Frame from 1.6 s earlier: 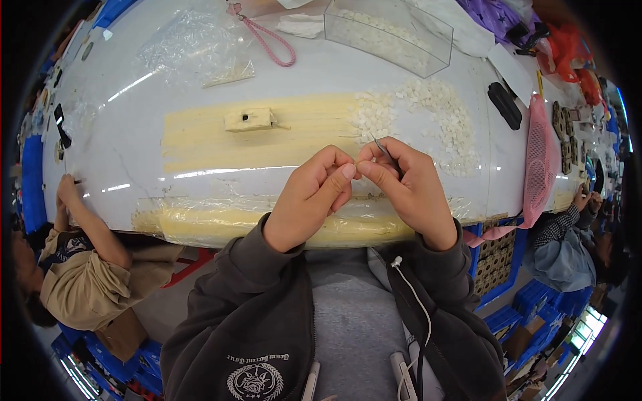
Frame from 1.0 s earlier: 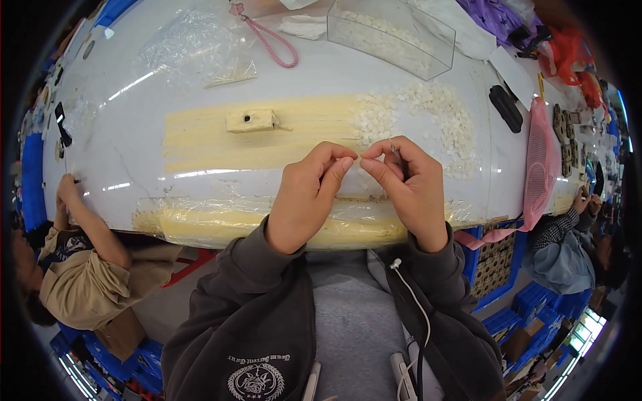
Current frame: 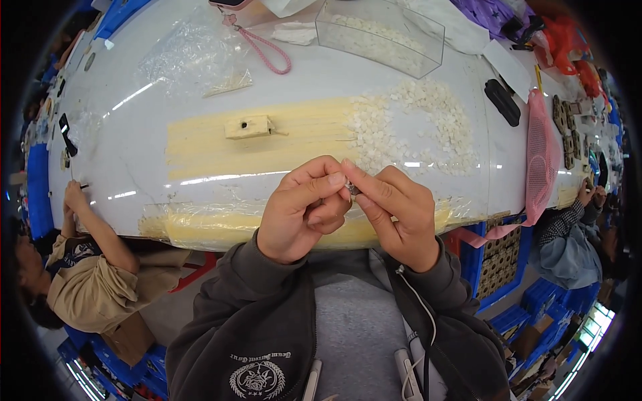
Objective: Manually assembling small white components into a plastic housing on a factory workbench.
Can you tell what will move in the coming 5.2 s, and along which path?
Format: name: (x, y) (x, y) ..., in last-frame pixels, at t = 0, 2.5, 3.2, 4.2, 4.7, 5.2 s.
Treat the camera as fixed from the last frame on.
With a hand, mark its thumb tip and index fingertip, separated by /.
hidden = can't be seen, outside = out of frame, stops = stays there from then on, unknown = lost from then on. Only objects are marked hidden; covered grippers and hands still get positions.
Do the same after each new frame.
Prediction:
metal tweezers: (353, 189) hidden (398, 197) (405, 193) (368, 216) (370, 217)
left hand: (354, 176)/(362, 192) (352, 186)/(361, 199) (359, 189)/(370, 204) (374, 208)/(381, 214) (360, 207)/(370, 208) (365, 209)/(373, 212)

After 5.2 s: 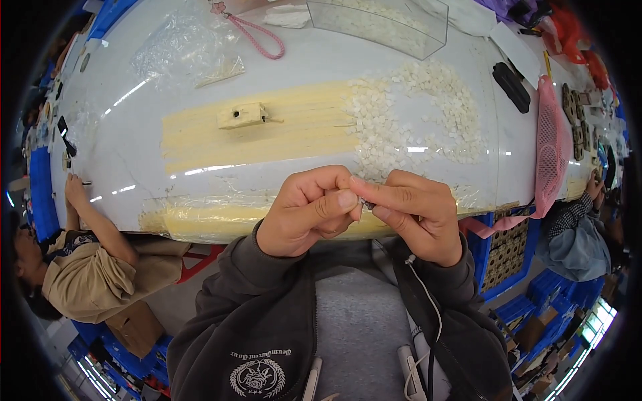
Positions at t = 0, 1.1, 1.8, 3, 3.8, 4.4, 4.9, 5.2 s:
metal tweezers: (369, 206) (359, 119) (371, 133) (362, 198) (367, 188) (406, 156) (378, 131) (380, 117)
left hand: (363, 197)/(372, 201) (346, 194)/(343, 184) (359, 179)/(360, 179) (360, 186)/(368, 195) (367, 187)/(375, 199) (375, 205)/(370, 208) (367, 208)/(356, 202) (368, 202)/(362, 200)
right hand: (395, 215)/(374, 186) (384, 129)/(389, 126) (383, 157)/(388, 155) (389, 207)/(369, 180) (395, 200)/(377, 166) (399, 166)/(396, 151) (397, 138)/(396, 127) (398, 138)/(403, 128)

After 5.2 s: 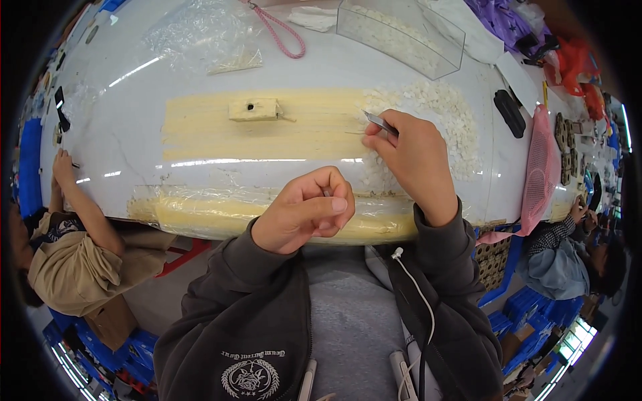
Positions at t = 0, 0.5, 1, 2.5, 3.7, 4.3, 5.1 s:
metal tweezers: (380, 123) (384, 122) (381, 169) (368, 198) (411, 156) (367, 130) (387, 182)
left hand: (361, 204)/(355, 202) (363, 199)/(359, 201) (368, 184)/(363, 196) (363, 195)/(385, 195) (366, 199)/(356, 202) (354, 195)/(358, 186) (364, 177)/(370, 177)
right hand: (395, 146)/(401, 136) (395, 143)/(403, 136) (387, 184)/(390, 176) (391, 209)/(373, 179) (412, 163)/(402, 138) (394, 134)/(392, 128) (394, 191)/(383, 160)

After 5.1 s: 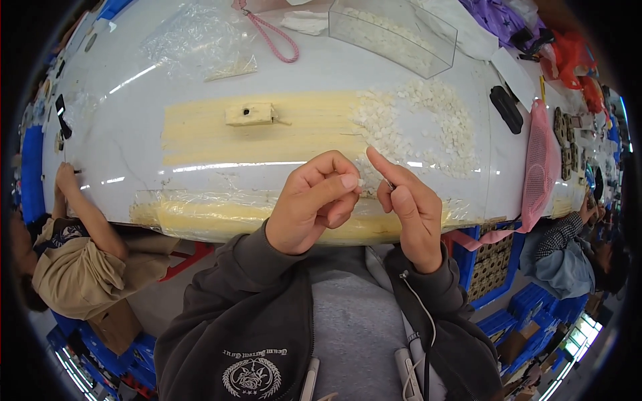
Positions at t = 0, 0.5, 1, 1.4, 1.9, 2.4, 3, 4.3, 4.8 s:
metal tweezers: (390, 185) (363, 200) (367, 199) (370, 199) (398, 184) (399, 169) (352, 134) (390, 184) (369, 194)
small white plastic piece: (361, 182) (357, 191) (362, 194) (363, 195) (363, 192) (348, 197) hidden hidden hidden
left hand: (367, 182)/(374, 181) (366, 187)/(376, 189) (370, 190)/(378, 192) (370, 192)/(376, 190) (370, 193)/(371, 194) (368, 194)/(362, 195) (355, 188)/(350, 192) (377, 185)/(382, 194) (373, 180)/(379, 193)
right hand: (398, 194)/(385, 164) (388, 208)/(373, 176) unknown

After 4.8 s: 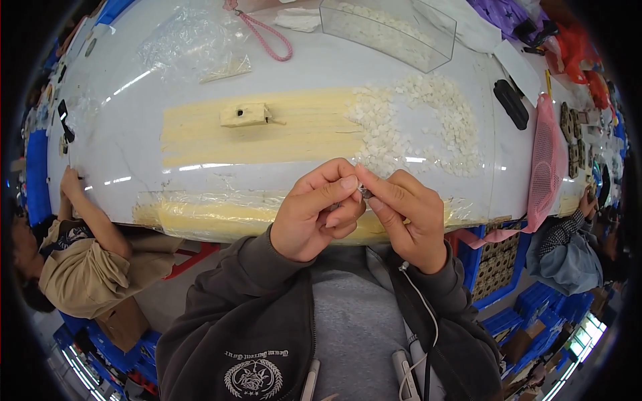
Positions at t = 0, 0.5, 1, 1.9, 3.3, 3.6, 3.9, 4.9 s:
metal tweezers: (366, 192) (367, 193) (368, 193) (379, 123) (373, 197) (378, 194) (377, 198) (394, 188)
left hand: (368, 179)/(374, 193) (368, 182)/(374, 196) (368, 180)/(373, 194) (365, 192)/(356, 188) (375, 183)/(385, 190) (379, 184)/(388, 191) (379, 185)/(387, 196) (375, 193)/(375, 201)
right hand: (394, 205)/(380, 177) (395, 206)/(377, 177) (395, 203)/(378, 174) (400, 132)/(402, 121) (398, 205)/(384, 176) (399, 205)/(386, 176) (401, 207)/(386, 178) (396, 196)/(393, 171)

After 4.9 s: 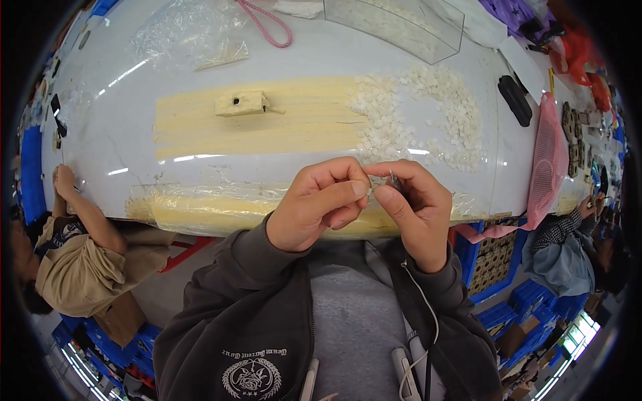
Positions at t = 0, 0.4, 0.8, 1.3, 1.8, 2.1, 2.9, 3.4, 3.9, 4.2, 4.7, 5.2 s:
metal tweezers: (395, 183) (380, 146) (370, 126) (424, 172) (396, 189) (384, 185) (391, 181) (407, 121) (379, 116) (420, 145) (422, 179) (388, 191)
left hand: (375, 189)/(376, 197) (353, 207)/(341, 209) (363, 182)/(362, 190) (384, 175)/(397, 183) (380, 174)/(388, 186) (384, 172)/(390, 185) (395, 163)/(401, 175) (379, 171)/(368, 178) (371, 159)/(369, 162) (383, 173)/(392, 178) (387, 189)/(389, 194) (385, 186)/(390, 192)
right hand: (397, 192)/(394, 166) (397, 155)/(398, 146) (401, 137)/(399, 129) (402, 186)/(404, 171) (405, 204)/(394, 166) (407, 194)/(392, 165) (416, 189)/(400, 159) (420, 135)/(414, 114) (405, 124)/(404, 115) (404, 159)/(403, 153) (400, 193)/(403, 183) (408, 206)/(395, 168)

